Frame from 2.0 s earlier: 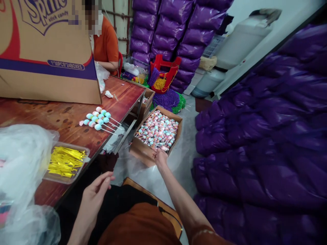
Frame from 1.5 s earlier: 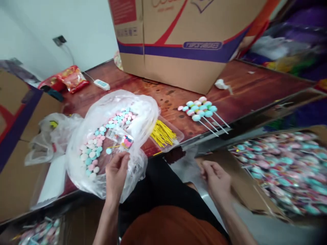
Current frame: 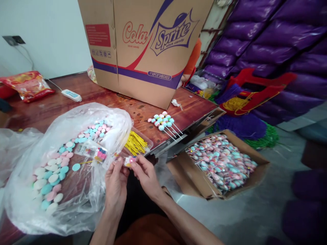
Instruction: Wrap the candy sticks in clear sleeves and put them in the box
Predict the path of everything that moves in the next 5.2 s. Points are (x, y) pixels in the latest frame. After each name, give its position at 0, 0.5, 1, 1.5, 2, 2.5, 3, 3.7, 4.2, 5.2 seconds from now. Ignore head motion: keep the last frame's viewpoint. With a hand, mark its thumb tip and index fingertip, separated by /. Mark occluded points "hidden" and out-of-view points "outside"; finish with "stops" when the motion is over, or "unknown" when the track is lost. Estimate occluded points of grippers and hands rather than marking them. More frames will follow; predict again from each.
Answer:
pastel marshmallow candy stick: (157, 124) (157, 124) (157, 124) (156, 124) (153, 125) (152, 125) (157, 132) (147, 143) (147, 145) (143, 151)
clear printed candy sleeve: (124, 161) (130, 151) (150, 119) (148, 118) (148, 119) (148, 117) (129, 124) (122, 136) (125, 140) (122, 142)
left hand: (123, 158)/(122, 160) (128, 145)/(124, 151) (150, 118)/(149, 118) (151, 118)/(148, 119) (150, 118)/(147, 119) (152, 115)/(147, 116) (130, 117)/(128, 123) (123, 132)/(122, 136) (123, 135)/(123, 139) (123, 138)/(125, 142)
right hand: (131, 162)/(133, 169) (148, 147)/(149, 157) (167, 132)/(164, 133) (165, 130)/(161, 131) (160, 131)/(158, 133) (160, 132)/(156, 133) (167, 143)/(163, 144) (162, 155)/(156, 154) (164, 155)/(158, 155) (159, 159)/(153, 160)

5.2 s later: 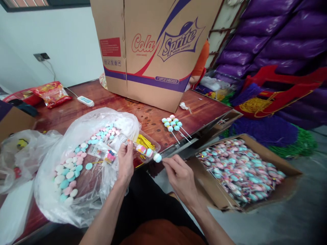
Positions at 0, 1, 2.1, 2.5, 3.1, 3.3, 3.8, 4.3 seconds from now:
pastel marshmallow candy stick: (150, 153) (145, 154) (146, 154) (146, 158) (150, 140) (152, 141) (150, 141) (154, 159)
clear printed candy sleeve: (130, 144) (132, 146) (131, 146) (122, 148) (135, 153) (136, 155) (135, 155) (124, 153)
left hand: (132, 140)/(133, 144) (136, 146)/(138, 146) (134, 146)/(138, 147) (122, 143)/(124, 143) (135, 149)/(134, 150) (132, 150)/(131, 152) (129, 151)/(127, 155) (117, 147)/(119, 147)
right hand: (167, 162)/(160, 163) (158, 164)/(153, 166) (161, 165)/(154, 164) (162, 168)/(155, 168) (145, 157)/(145, 159) (145, 158)/(147, 164) (150, 153)/(154, 166) (167, 173)/(163, 174)

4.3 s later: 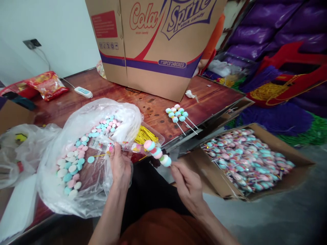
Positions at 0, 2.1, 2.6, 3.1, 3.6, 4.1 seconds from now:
pastel marshmallow candy stick: (157, 153) (151, 160) (149, 161) (148, 159) stops
clear printed candy sleeve: (125, 146) (124, 148) (126, 148) (129, 148) (132, 147) (134, 145)
left hand: (117, 141)/(120, 140) (113, 145)/(118, 149) unknown
right hand: (173, 167)/(168, 168) (170, 175)/(164, 176) (167, 172)/(162, 172) (165, 170)/(160, 172) (160, 170)/(157, 176) (158, 168)/(159, 176)

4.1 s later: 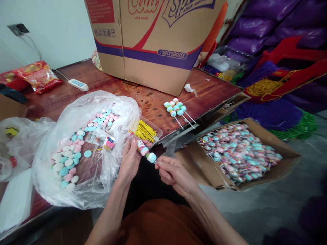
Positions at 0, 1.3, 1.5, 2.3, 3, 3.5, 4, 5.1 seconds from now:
pastel marshmallow candy stick: (145, 150) (137, 149) (139, 146) (134, 145) (134, 142) (126, 136) (120, 134) (118, 134)
clear printed candy sleeve: (132, 138) (130, 139) (132, 138) (131, 142) (133, 141) (126, 138) (121, 135) (118, 136)
left hand: (136, 138)/(141, 140) (128, 135)/(135, 138) (133, 136)/(141, 142) (125, 136)/(132, 136) (130, 136)/(137, 139) (132, 141)/(137, 141) (132, 147)/(136, 145) (120, 146)/(121, 153)
right hand: (156, 161)/(156, 169) (150, 165)/(142, 165) (151, 161)/(144, 158) (146, 156)/(142, 158) (140, 152)/(142, 161) (141, 161)/(142, 170) (131, 156)/(133, 162) (144, 130)/(140, 131)

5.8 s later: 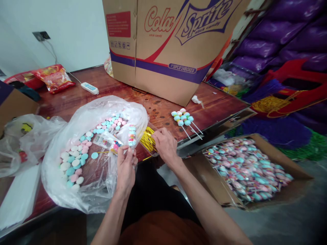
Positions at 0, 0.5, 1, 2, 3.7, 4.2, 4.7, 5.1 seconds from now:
pastel marshmallow candy stick: (132, 136) (143, 138) (148, 141) (152, 142) hidden hidden hidden hidden
clear printed candy sleeve: (132, 137) (143, 138) (148, 141) (152, 142) hidden hidden hidden hidden
gold twist tie: (151, 137) (136, 150) (142, 157) (144, 155) hidden hidden hidden hidden
clear printed candy sleeve: hidden hidden hidden hidden hidden (112, 146) (142, 147) (155, 148)
left hand: (134, 147)/(129, 149) (141, 151)/(140, 151) (144, 154)/(140, 158) (144, 153)/(145, 155) (190, 165)/(193, 166) (110, 143)/(109, 143) (144, 151)/(140, 152) (152, 146)/(148, 146)
right hand: (154, 135)/(153, 138) (142, 150)/(142, 156) (145, 155)/(149, 158) (144, 154)/(148, 157) unknown

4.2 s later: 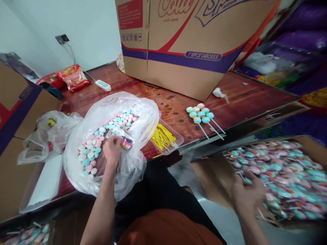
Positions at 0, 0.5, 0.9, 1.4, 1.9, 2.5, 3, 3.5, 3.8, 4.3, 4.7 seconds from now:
clear printed candy sleeve: (123, 142) (152, 146) (165, 147) (166, 145) (158, 140) (149, 134) (150, 136) (149, 139) (151, 139) (157, 141) (156, 142)
pastel marshmallow candy stick: (193, 114) (193, 114) (193, 114) (193, 114) (194, 115) (180, 143) (178, 148) (177, 152) stops
left hand: (120, 139)/(120, 139) (153, 149)/(150, 150) (162, 145)/(157, 145) (164, 140)/(159, 143) (154, 133)/(151, 136) (144, 129)/(143, 133) (145, 132)/(145, 135) (145, 133)/(144, 137) (149, 133)/(148, 135) (153, 135)/(150, 137) (150, 135)/(149, 137)
right hand: (233, 166)/(232, 166) (157, 149)/(157, 151) (171, 150)/(173, 158) (182, 145)/(184, 159) (199, 126)/(200, 127) (206, 158)/(201, 160) (207, 164)/(200, 163) (206, 170)/(199, 167) (203, 166)/(198, 166) (207, 169)/(198, 164) (205, 167)/(197, 167)

